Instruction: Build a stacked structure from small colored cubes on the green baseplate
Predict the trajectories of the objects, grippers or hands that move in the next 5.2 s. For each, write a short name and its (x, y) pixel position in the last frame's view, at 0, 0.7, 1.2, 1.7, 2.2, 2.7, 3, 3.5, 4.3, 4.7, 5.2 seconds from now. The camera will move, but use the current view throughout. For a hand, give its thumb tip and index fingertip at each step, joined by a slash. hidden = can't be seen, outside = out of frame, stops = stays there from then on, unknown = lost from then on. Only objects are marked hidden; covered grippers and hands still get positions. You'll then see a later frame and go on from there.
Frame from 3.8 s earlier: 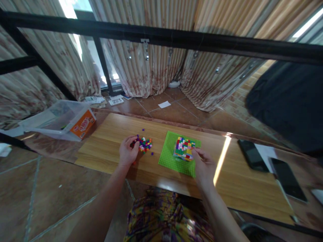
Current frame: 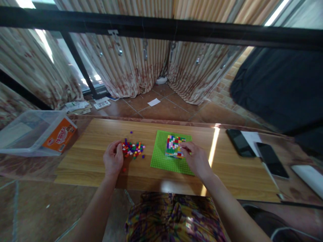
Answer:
small pale cube: hidden hidden hidden hidden hidden hidden hidden hidden hidden (137, 151) (172, 150)
left hand: (120, 145)/(122, 143) (121, 145)/(122, 143) (121, 146)/(123, 143) (122, 146)/(124, 143) (122, 146)/(124, 143) (118, 146)/(121, 143) (114, 146)/(116, 141) (126, 146)/(128, 139) (119, 145)/(122, 140) stops
right hand: (183, 147)/(178, 147) (178, 147)/(175, 145) (180, 148)/(175, 146) (181, 149)/(177, 145) (180, 149)/(176, 142) (176, 148)/(172, 143) (136, 137)/(132, 134) (128, 148)/(124, 149) (138, 151)/(136, 150) (138, 151)/(135, 151) (174, 154)/(169, 153)

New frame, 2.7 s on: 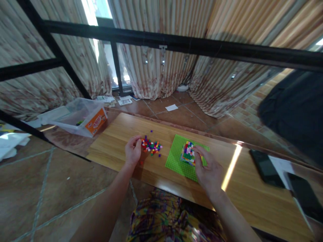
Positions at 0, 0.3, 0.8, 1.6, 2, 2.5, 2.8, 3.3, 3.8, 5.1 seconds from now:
small pale cube: hidden hidden hidden hidden (155, 149) (191, 154) (201, 155) (198, 152) stops
left hand: (140, 140)/(142, 138) (137, 139)/(138, 135) (147, 141)/(148, 136) (142, 139)/(144, 135) (143, 140)/(144, 135) stops
right hand: (196, 153)/(192, 148) (157, 135)/(153, 131) (147, 144)/(143, 144) (155, 149)/(153, 147) (155, 149)/(153, 148) (193, 159)/(187, 157) (203, 156)/(197, 154) (199, 153)/(195, 154) (198, 154)/(194, 155) (199, 154)/(196, 155)

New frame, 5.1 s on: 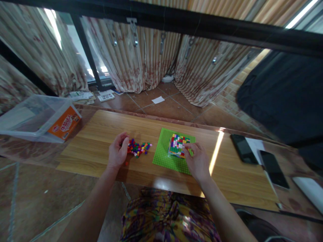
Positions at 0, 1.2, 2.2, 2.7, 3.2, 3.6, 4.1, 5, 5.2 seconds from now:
small white cube: hidden hidden hidden hidden hidden hidden (135, 156) (146, 156) (176, 154)
right hand: (185, 147)/(183, 148) (188, 146)/(183, 147) (189, 145)/(188, 142) (185, 144)/(185, 140) (187, 142)/(187, 138) (154, 154)/(149, 155) (135, 157)/(134, 157) (148, 156)/(146, 157) (176, 156)/(173, 153)

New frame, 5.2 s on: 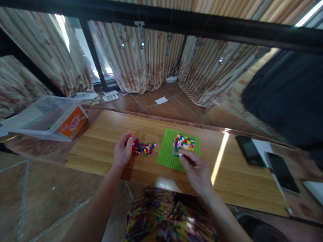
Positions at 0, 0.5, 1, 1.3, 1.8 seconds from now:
small white cube: (180, 155) (193, 148) (189, 146) stops
right hand: (181, 157)/(178, 153) (195, 149)/(190, 147) (191, 147)/(188, 149) (192, 147)/(189, 148) (196, 150)/(188, 146)

